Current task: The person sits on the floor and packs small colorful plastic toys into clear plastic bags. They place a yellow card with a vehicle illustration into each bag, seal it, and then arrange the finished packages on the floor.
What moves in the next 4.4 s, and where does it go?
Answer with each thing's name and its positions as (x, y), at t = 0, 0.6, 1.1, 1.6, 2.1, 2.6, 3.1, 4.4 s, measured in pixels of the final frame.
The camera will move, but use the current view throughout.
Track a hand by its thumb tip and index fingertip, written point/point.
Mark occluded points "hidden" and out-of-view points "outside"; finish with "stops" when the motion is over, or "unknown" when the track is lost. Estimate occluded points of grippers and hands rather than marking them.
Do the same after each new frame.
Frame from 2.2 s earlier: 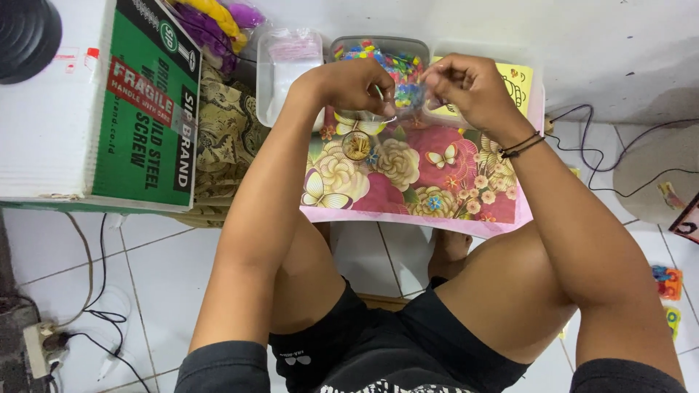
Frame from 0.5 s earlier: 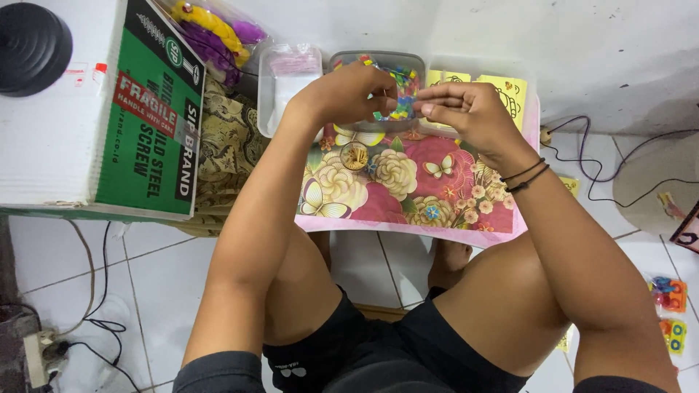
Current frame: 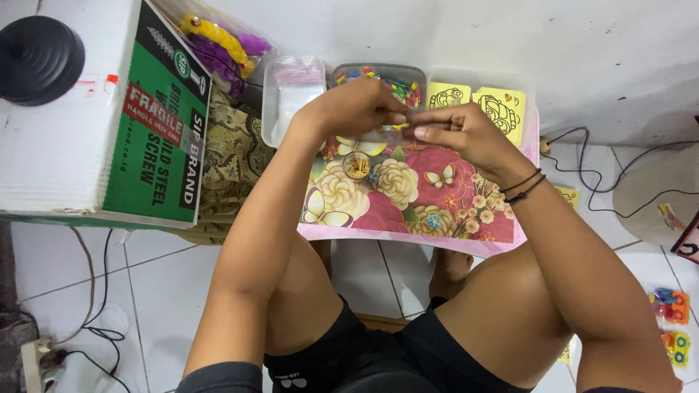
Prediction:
clear plastic bag: (395, 135) (396, 145) (397, 142) (396, 110) (405, 132) (390, 118) (390, 113) (402, 123)
yellow card with car drawing: (500, 114) (500, 114) (500, 114) (500, 114) (500, 114) (487, 122) (503, 96) (474, 132)
left hand: (391, 121)/(407, 117) (409, 141)/(418, 130) (403, 149)/(410, 130) (373, 126)/(385, 97) (389, 149)/(374, 134) (369, 137)/(374, 122) (366, 133)/(376, 121) (387, 138)/(394, 127)
right hand: (421, 136)/(408, 120) (411, 153)/(401, 135) (409, 152)/(401, 135) (483, 91)/(478, 91) (467, 138)/(492, 116) (477, 143)/(499, 109) (542, 101)/(537, 84) (498, 100)/(489, 89)

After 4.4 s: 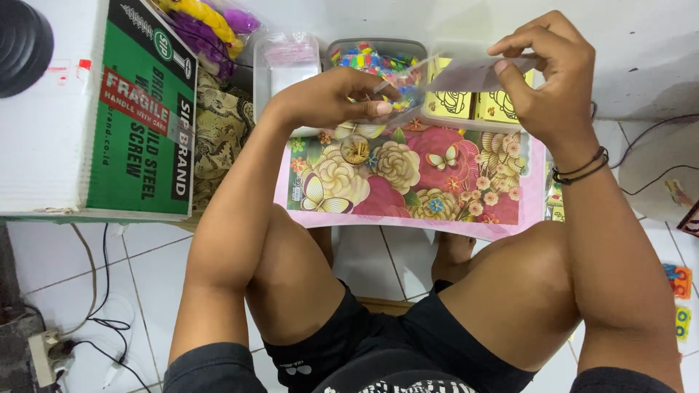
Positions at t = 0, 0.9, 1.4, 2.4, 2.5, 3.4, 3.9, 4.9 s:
clear plastic bag: (402, 96) (401, 107) (400, 110) (408, 139) (408, 139) (404, 123) (393, 127) (341, 80)
yellow card with car drawing: (478, 74) (454, 87) (460, 92) (429, 67) (429, 65) (402, 104) (369, 134) (329, 86)
left hand: (386, 113)/(394, 101) (388, 102)/(400, 113) (392, 103)/(403, 109) (380, 55)/(384, 49) (388, 65)/(394, 82) (397, 97)/(401, 89) (400, 91)/(404, 81) (326, 72)/(324, 61)
right hand: (503, 67)/(494, 56) (483, 70)/(476, 66) (486, 71)/(476, 65) (468, 85)/(473, 83) (472, 84)/(475, 81) (466, 77)/(455, 64) (431, 112)/(422, 93) (423, 102)/(417, 100)

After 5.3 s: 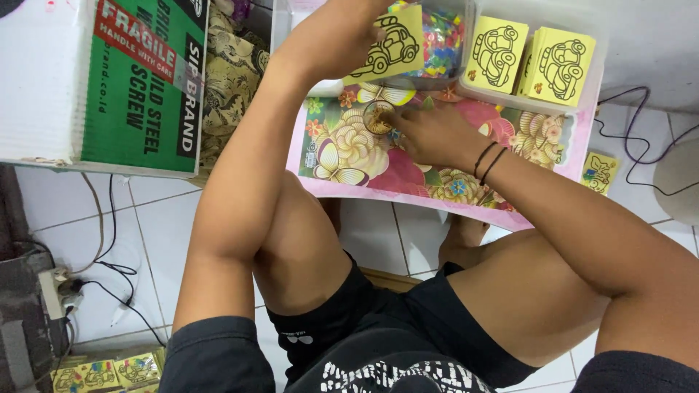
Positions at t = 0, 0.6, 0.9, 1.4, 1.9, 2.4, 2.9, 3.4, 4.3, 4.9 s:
clear plastic bag: (393, 44) (397, 48) (395, 47) (393, 53) (401, 52) (426, 76) (419, 98) (417, 83) (427, 22) (388, 21)
yellow card with car drawing: (388, 45) (390, 49) (389, 49) (385, 54) (391, 54) (416, 79) (408, 103) (410, 89) (426, 23) (386, 21)
thin wooden toothpick: hidden hidden (385, 113) (415, 85) (522, 14) (472, 59) (455, 92) hidden hidden hidden
left hand: (371, 37)/(394, 4) (371, 39)/outside (370, 39)/(409, 3) (368, 40)/(405, 10) (375, 47)/(407, 6) (398, 70)/(432, 26) (392, 94)/(409, 75) (388, 81)/(411, 33) (413, 22)/outside (358, 25)/outside
right hand: (408, 138)/(387, 114) (403, 125)/(394, 118) (401, 109)/(397, 108) (439, 83)/(428, 75) (545, 10)/(542, 12) (487, 56)/(484, 46) (475, 88)/(472, 79) (528, 16)/(510, 3) (474, 66)/outside (474, 71)/(462, 59)

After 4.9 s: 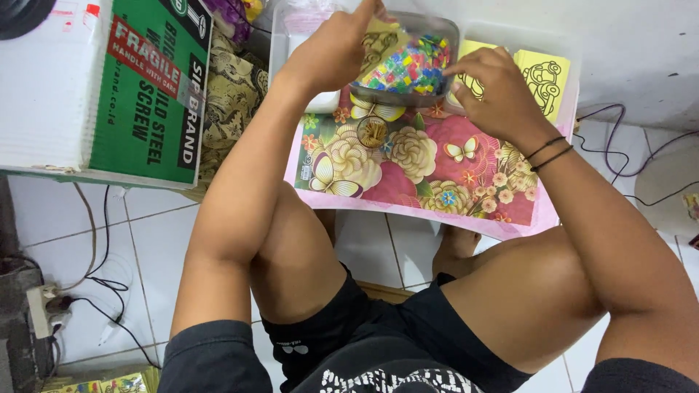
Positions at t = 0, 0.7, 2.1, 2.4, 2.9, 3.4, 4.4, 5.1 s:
clear plastic bag: (380, 44) (383, 53) (378, 98) (397, 113) (414, 116) (408, 122) (415, 119) (417, 124)
yellow card with car drawing: (378, 44) (374, 59) (371, 105) (391, 118) (410, 121) (402, 126) (407, 122) (409, 126)
small packet of colorful pieces: hidden hidden (439, 67) (431, 86) (422, 99) (412, 108) (413, 107) (415, 115)
left hand: (352, 47)/(378, 8) (350, 63)/(373, 21) (358, 111)/(393, 49) (388, 121)/(417, 63) (402, 124)/(441, 66) (400, 123)/(440, 48) (398, 116)/(401, 108) (401, 119)/(410, 105)
right hand: (459, 88)/(449, 78) (426, 108)/(424, 89) (467, 73)/(463, 47) (450, 97)/(443, 67) (452, 101)/(458, 58) (427, 113)/(443, 115) (430, 128)/(447, 115) (436, 119)/(442, 112)

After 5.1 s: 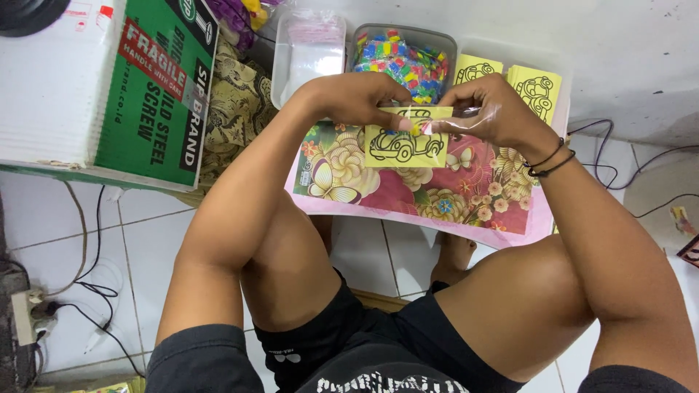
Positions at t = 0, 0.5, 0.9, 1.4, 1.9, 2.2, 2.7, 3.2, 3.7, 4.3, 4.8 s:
clear plastic bag: (415, 135) (416, 132) (413, 130) (416, 132) (419, 133) (428, 60) (435, 53) (437, 57) (439, 60) (443, 73) (442, 66)
yellow card with car drawing: (407, 136) (409, 135) (406, 131) (409, 134) (415, 135) (428, 62) (435, 56) (436, 61) (438, 65) (442, 79) (442, 71)
small packet of colorful pieces: (413, 127) (409, 125) (408, 119) (406, 121) (393, 128) (401, 82) (412, 83) (415, 88) (415, 86) (418, 98) (422, 86)
left hand: (400, 130)/(408, 116) (400, 129)/(393, 125) (394, 127)/(394, 121) (399, 130)/(391, 124) (401, 137)/(409, 115) (405, 86)/(413, 56) (418, 83)/(423, 60) (422, 90)/(424, 67) (408, 28)/(412, 41) (418, 42)/(407, 13) (413, 29)/(423, 16)
right hand: (434, 131)/(439, 125) (429, 121)/(442, 119) (430, 111)/(435, 107) (426, 122)/(427, 112) (420, 119)/(425, 105) (545, 28)/(501, 27) (460, 83)/(459, 80) (452, 79)/(461, 90) (462, 80)/(463, 86) (484, 64)/(514, 15) (483, 63)/(483, 28)

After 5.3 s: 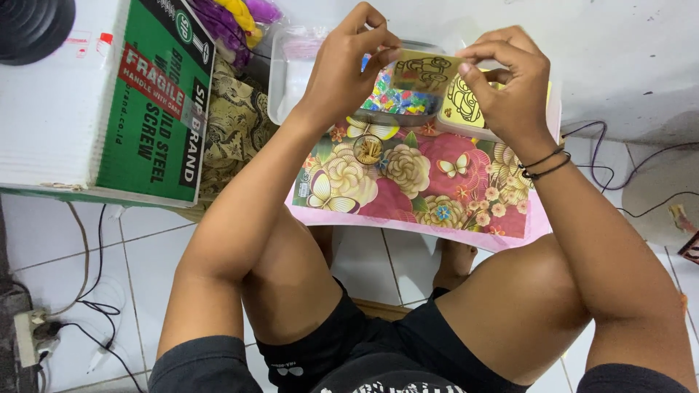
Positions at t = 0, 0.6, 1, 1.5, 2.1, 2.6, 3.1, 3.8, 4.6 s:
clear plastic bag: (423, 72) (421, 91) (420, 92) (412, 100) (419, 105) (413, 114) (416, 114) (424, 120) (426, 117)
yellow card with car drawing: (423, 72) (421, 92) (420, 93) (412, 100) (419, 106) (413, 114) (416, 114) (424, 120) (426, 117)
small packet of colorful pieces: (406, 80) (401, 110) (399, 111) (391, 116) (401, 123) (396, 131) (401, 133) (413, 142) (415, 138)
left hand: (395, 53)/(395, 50) (389, 55)/(395, 53) (390, 52)/(388, 52) (387, 61)/(390, 62) (385, 41)/(381, 43) (398, 91)/(421, 66) (397, 97)/(401, 89) (378, 109)/(400, 93) (402, 98)/(417, 74)
right hand: (465, 66)/(462, 59) (466, 67)/(465, 63) (466, 69)/(468, 64) (460, 73)/(461, 45) (456, 86)/(457, 72) (447, 93)/(444, 79) (454, 81)/(450, 85) (456, 80)/(452, 88) (460, 80)/(456, 86)

